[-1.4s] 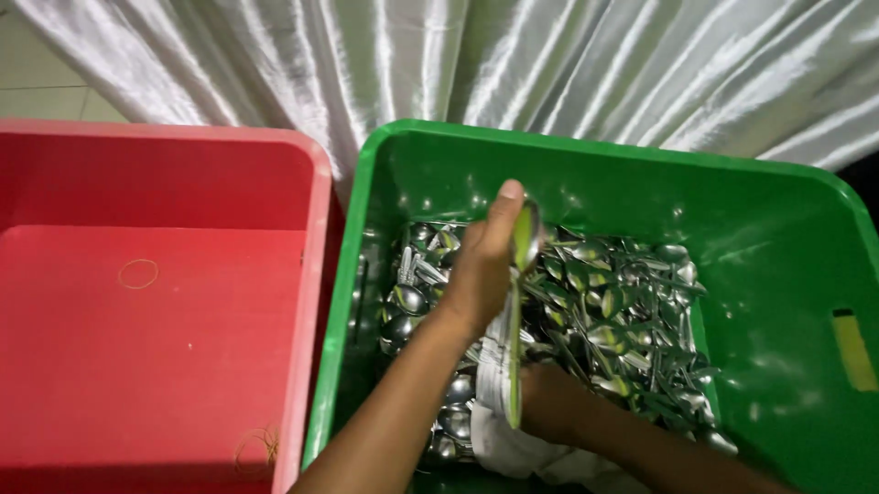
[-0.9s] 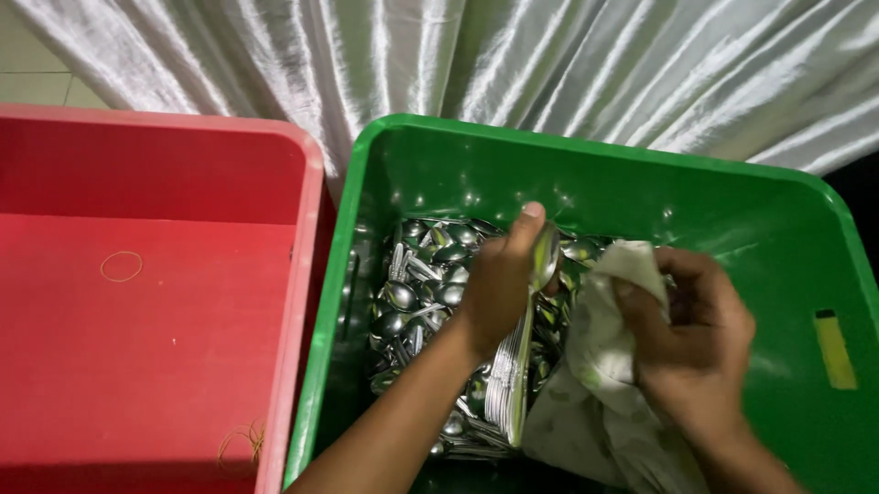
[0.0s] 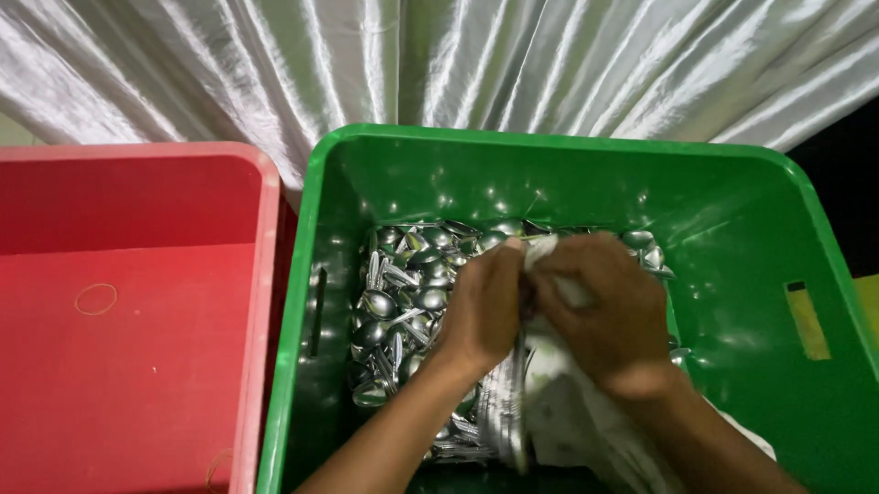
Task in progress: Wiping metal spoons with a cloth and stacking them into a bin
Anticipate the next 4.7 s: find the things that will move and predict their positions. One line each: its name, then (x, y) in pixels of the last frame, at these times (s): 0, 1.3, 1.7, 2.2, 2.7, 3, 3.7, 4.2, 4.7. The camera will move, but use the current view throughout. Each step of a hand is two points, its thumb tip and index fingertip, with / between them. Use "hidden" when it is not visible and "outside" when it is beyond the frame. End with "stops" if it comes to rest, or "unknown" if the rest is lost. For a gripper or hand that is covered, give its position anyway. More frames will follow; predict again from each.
stack of metal spoons: (507, 364) (451, 309) (423, 304) (423, 297) (444, 306) (471, 331) (476, 344) (448, 317) (432, 310)
white wiping cloth: (577, 405) (595, 481) (553, 449) (553, 449) (553, 449) (553, 449) (553, 449) (553, 449) (510, 456)
single metal spoon: hidden hidden hidden hidden (546, 316) (525, 319) hidden hidden hidden
left hand: (513, 242)/(531, 296) (448, 189)/(498, 222) (430, 174)/(478, 209) (414, 166)/(483, 190) (425, 166)/(478, 203) (485, 202)/(508, 226) (540, 234)/(538, 268) (450, 181)/(487, 222) (403, 173)/(458, 204)
right hand: (540, 279)/(548, 270) (566, 469)/(542, 480) (499, 380)/(506, 363) (510, 393)/(491, 380) (568, 257)/(569, 243) (527, 261)/(531, 266) (517, 268)/(532, 289) (492, 350)/(495, 348) (497, 452)/(481, 424)

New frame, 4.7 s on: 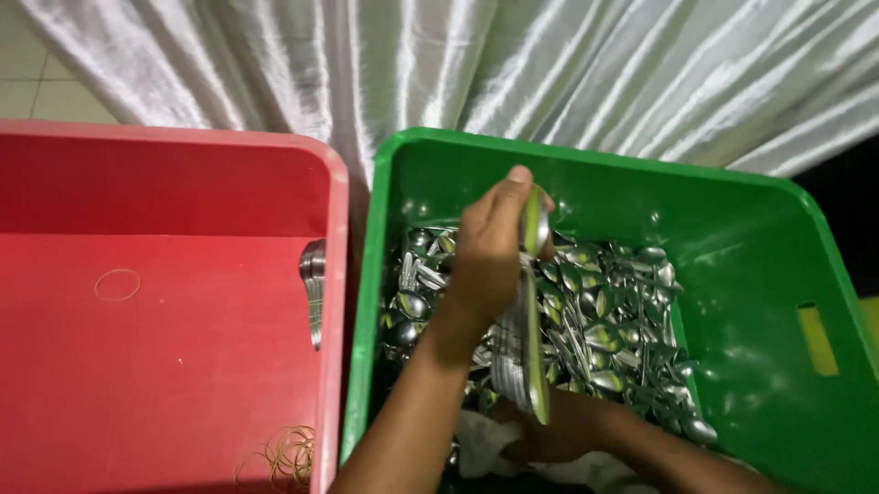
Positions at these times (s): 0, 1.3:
stack of metal spoons: (522, 309) (542, 356)
white wiping cloth: (536, 461) (616, 388)
left hand: (515, 177)/(555, 213) (578, 225)/(583, 267)
right hand: (521, 457)/(502, 430) (589, 269)/(603, 257)

